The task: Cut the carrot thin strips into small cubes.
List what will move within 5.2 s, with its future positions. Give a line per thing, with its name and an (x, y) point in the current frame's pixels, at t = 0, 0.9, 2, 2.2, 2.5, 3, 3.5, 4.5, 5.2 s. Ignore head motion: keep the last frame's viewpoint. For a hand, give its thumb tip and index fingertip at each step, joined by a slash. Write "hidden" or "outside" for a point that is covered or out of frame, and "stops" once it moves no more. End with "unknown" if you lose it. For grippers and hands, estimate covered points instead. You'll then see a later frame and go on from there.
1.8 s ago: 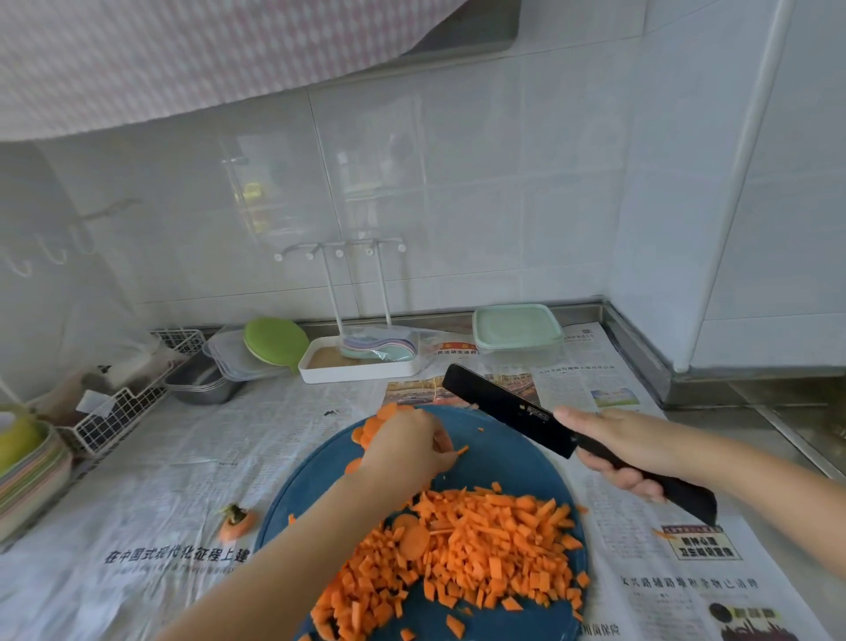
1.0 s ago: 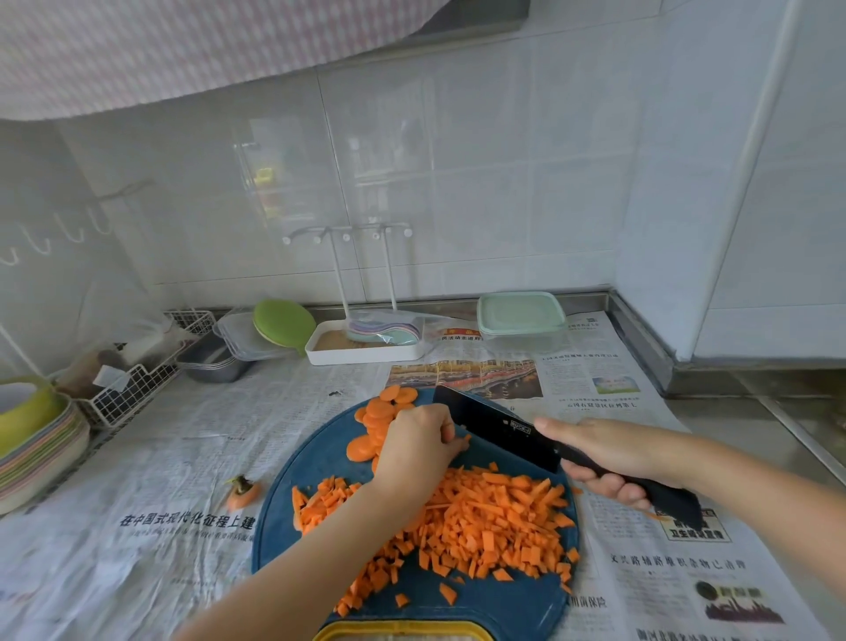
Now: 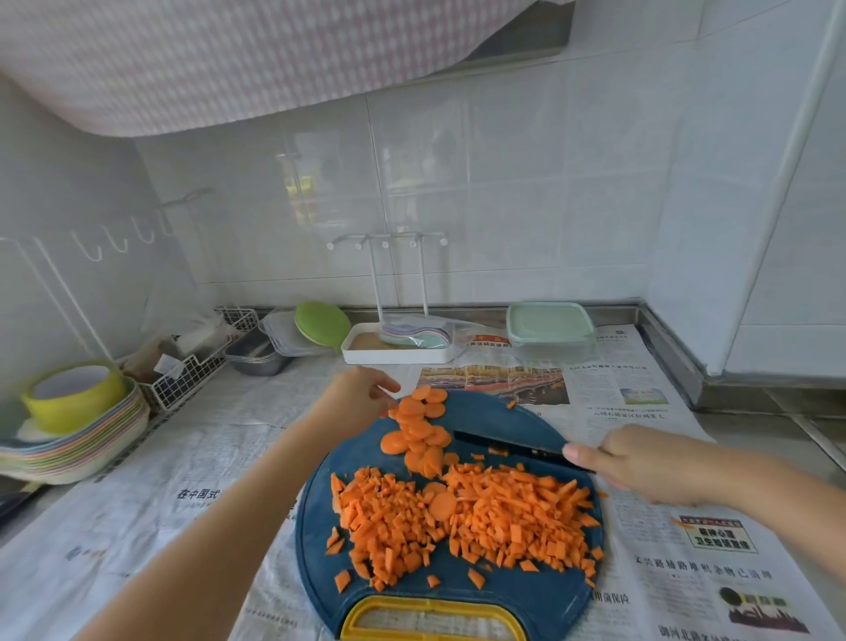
black kitchen knife: (562, 459) (566, 406) (562, 410) (535, 410) (517, 424) (507, 397) (500, 398) (484, 410) (492, 407)
bunch of carrot slices: (418, 430) (423, 438) (423, 421) (426, 419) (422, 424) (430, 422) (429, 416) (434, 423) (427, 423)
left hand: (391, 402)/(396, 390) (459, 396)/(451, 372) (446, 468)/(434, 384) (448, 464)/(439, 384) (442, 461)/(404, 388) (450, 459)/(462, 407) (450, 454)/(460, 406) (452, 457)/(461, 411) (449, 454)/(457, 413)
right hand: (559, 447)/(627, 473) (547, 381)/(591, 429) (544, 395)/(601, 430) (512, 390)/(565, 423) (496, 401)/(545, 439) (481, 374)/(532, 407) (475, 378)/(527, 406) (452, 393)/(503, 420) (464, 382)/(516, 416)

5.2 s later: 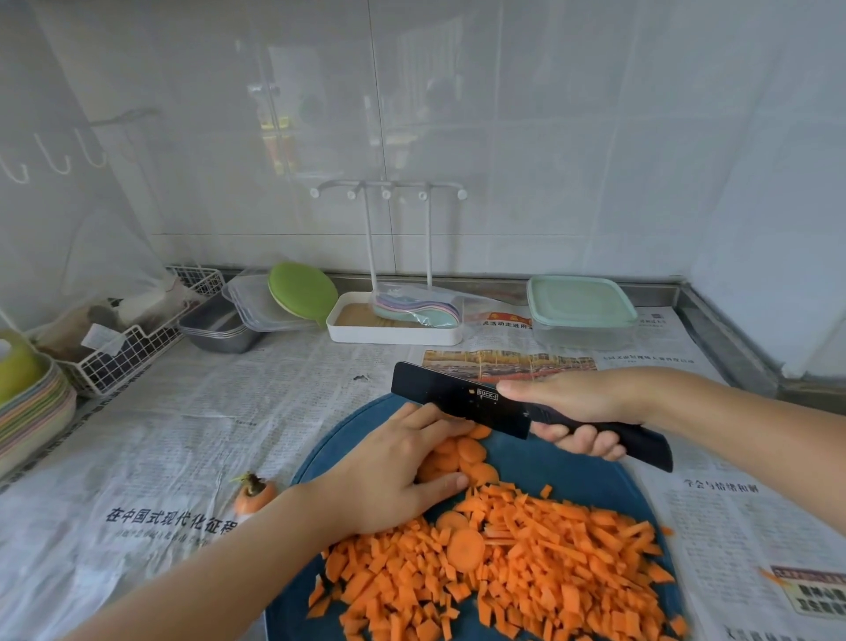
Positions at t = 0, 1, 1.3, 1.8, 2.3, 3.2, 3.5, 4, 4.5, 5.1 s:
black kitchen knife: (529, 415) (526, 423) (524, 422) (520, 433) (498, 438) (514, 439) (498, 441) (510, 427) (540, 419) (542, 416)
bunch of carrot slices: (460, 453) (458, 458) (455, 459) (456, 460) (455, 465) (450, 463) (448, 464) (440, 467) (416, 464) (423, 460)
left hand: (470, 474)/(478, 417) (464, 476)/(480, 432) (464, 474)/(475, 430) (463, 476)/(476, 435) (465, 481)/(480, 439) (458, 470)/(474, 441) (459, 473)/(475, 443) (454, 487)/(466, 451) (433, 482)/(435, 432) (429, 473)/(441, 435)
right hand: (492, 381)/(560, 428) (492, 385)/(557, 437) (489, 382)/(553, 436) (484, 395)/(550, 450) (457, 405)/(522, 451) (477, 399)/(544, 457) (457, 407)/(524, 454) (481, 382)/(538, 448) (510, 372)/(572, 439) (514, 371)/(575, 437)

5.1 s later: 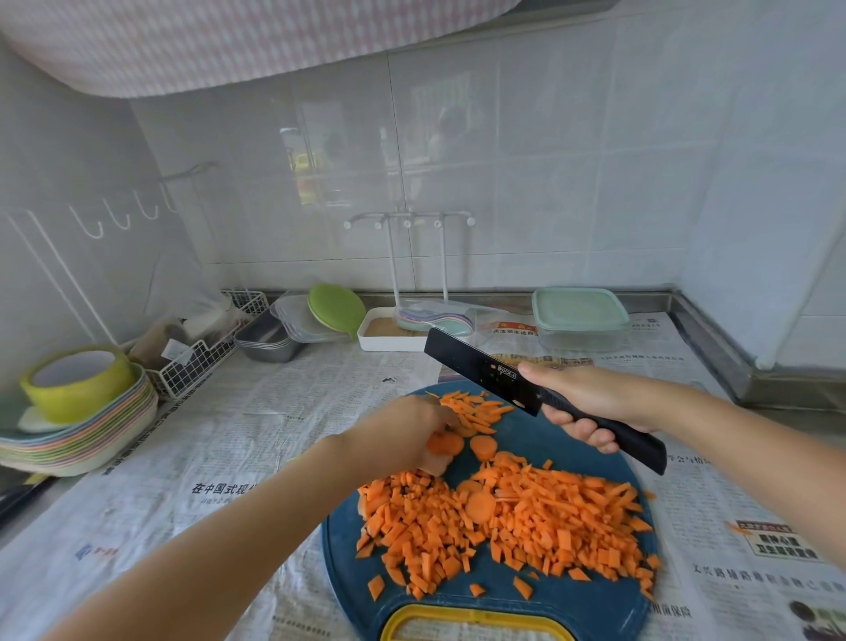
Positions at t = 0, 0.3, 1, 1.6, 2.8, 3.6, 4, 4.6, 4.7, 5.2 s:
black kitchen knife: (539, 398) (544, 396) (612, 366) (625, 371) (630, 417) (613, 430) (614, 428) (595, 432) (596, 430) (606, 430)
bunch of carrot slices: (444, 443) (443, 435) (546, 419) (546, 410) (531, 418) stops
left hand: (449, 452)/(459, 422) (436, 436)/(451, 425) (544, 429)/(552, 396) (555, 414)/(555, 382) (531, 421)/(540, 406) (524, 427)/(532, 420) (526, 422)/(537, 412) (522, 427)/(530, 421) (523, 426)/(530, 421) (522, 428)/(532, 428)
right hand: (515, 362)/(567, 415) (521, 357)/(570, 413) (594, 330)/(635, 389) (607, 334)/(648, 395) (598, 383)/(662, 435) (579, 392)/(639, 450) (587, 391)/(644, 450) (565, 393)/(622, 449) (569, 392)/(622, 449) (572, 388)/(633, 446)

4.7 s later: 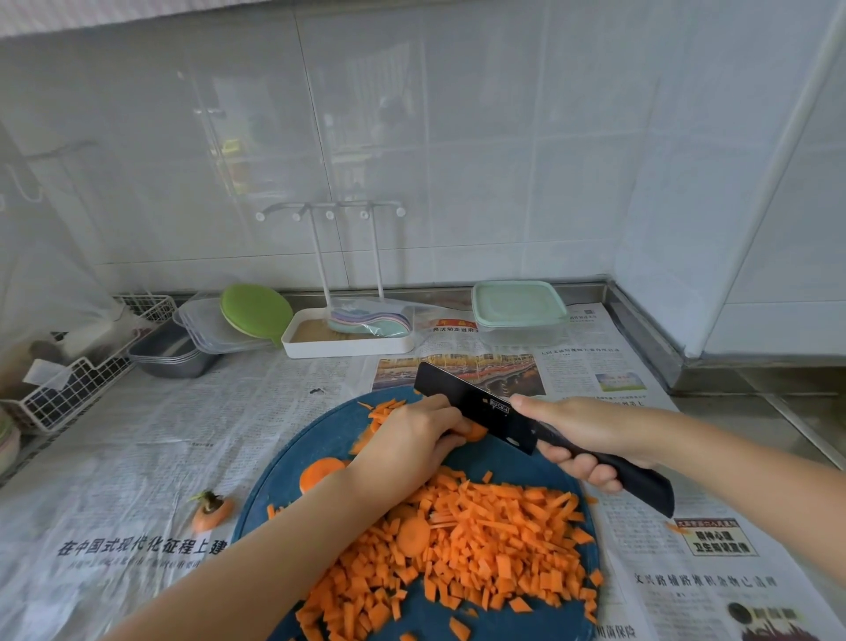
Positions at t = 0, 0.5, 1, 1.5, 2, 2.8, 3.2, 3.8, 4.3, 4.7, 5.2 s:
black kitchen knife: (535, 435) (545, 435) (528, 442) (544, 440) (536, 452) (558, 444) (583, 449) (585, 461) (607, 471) (623, 402) (638, 384)
bunch of carrot slices: (472, 431) (472, 430) (469, 430) (471, 434) (468, 435) (475, 433) (476, 434) (472, 434) (478, 431) (487, 419) (460, 420)
left hand: (461, 433)/(469, 427) (461, 437)/(471, 435) (463, 434)/(465, 434) (462, 436)/(467, 438) (462, 438)/(472, 437) (469, 429)/(472, 433) (464, 427)/(469, 433) (452, 441)/(473, 434) (469, 433)/(475, 435) (478, 440)/(465, 430) (497, 422)/(509, 407)
right hand: (506, 395)/(562, 454) (509, 391)/(572, 451) (495, 396)/(549, 460) (510, 397)/(572, 458) (501, 404)/(558, 472) (526, 404)/(589, 463) (547, 405)/(619, 465) (543, 418)/(618, 477) (561, 424)/(641, 484) (592, 354)/(661, 421) (615, 342)/(672, 415)

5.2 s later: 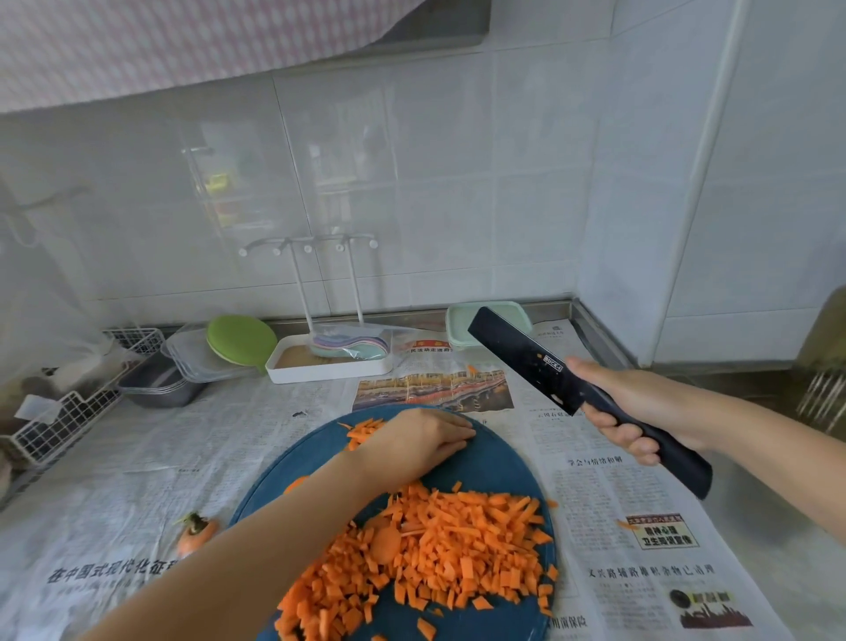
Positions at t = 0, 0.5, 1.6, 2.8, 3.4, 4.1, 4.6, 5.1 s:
black kitchen knife: (580, 395) (549, 418) (526, 423) (519, 431) (528, 422) (567, 435) (555, 438) (546, 438)
bunch of carrot slices: (429, 436) (402, 438) (400, 443) (399, 455) stops
large round carrot slice: (296, 485) (296, 485) hidden (297, 500) (300, 448) (461, 439) stops
round carrot slice: (385, 545) (385, 545) (385, 545) (385, 545) (385, 545) (385, 545) (388, 540) (357, 500)
left hand: (465, 437)/(477, 422) (385, 408)/(392, 405) (380, 459)/(374, 454) (321, 498)/(328, 474) (315, 442)/(320, 429) (471, 426)/(463, 423) (395, 554)/(398, 525) (361, 504)/(365, 498)
right hand: (559, 358)/(610, 422) (522, 379)/(575, 439) (498, 385)/(553, 446) (494, 394)/(546, 456) (505, 384)/(556, 447) (541, 398)/(589, 462) (531, 400)/(580, 466) (522, 399)/(573, 466)

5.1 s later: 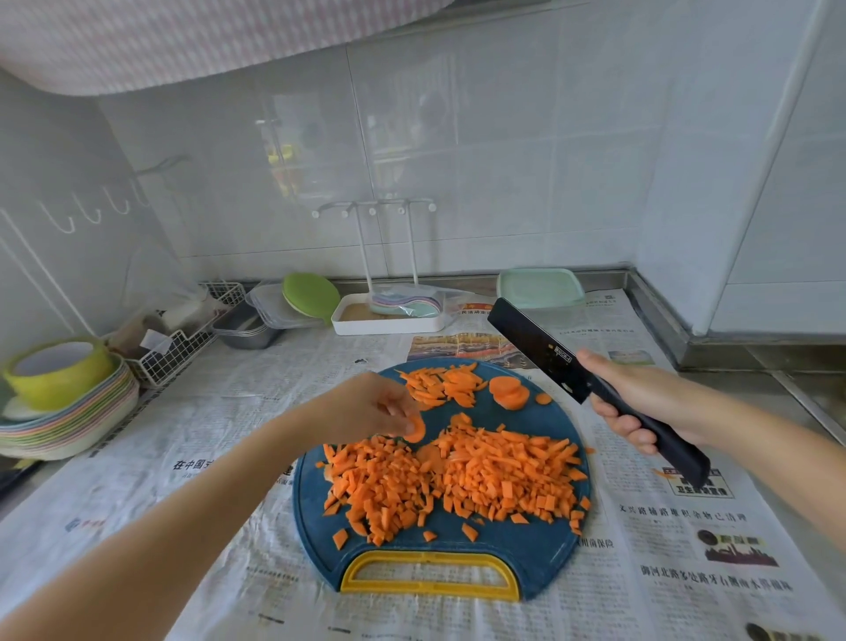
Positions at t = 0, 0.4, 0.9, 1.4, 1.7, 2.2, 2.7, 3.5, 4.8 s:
black kitchen knife: (590, 386) (587, 385) (586, 381) (585, 379) (585, 379) (597, 389) (590, 410) (582, 417) (582, 429)
round carrot slice: (414, 428) (419, 445) (414, 440) (384, 415) (383, 424) (448, 376) (507, 381) stops
left hand: (417, 431)/(420, 426) (432, 457)/(437, 435) (432, 459)/(430, 430) (392, 403)/(391, 415) (397, 430)/(389, 423) (461, 370)/(449, 374) (517, 362)/(495, 380) (459, 419)/(458, 417) (505, 365)/(500, 368)
right hand: (569, 350)/(613, 412) (566, 350)/(611, 413) (563, 345)/(608, 407) (562, 343)/(606, 404) (562, 343)/(605, 404) (574, 354)/(616, 414) (567, 370)/(603, 430) (558, 379)/(597, 439) (558, 388)/(596, 452)

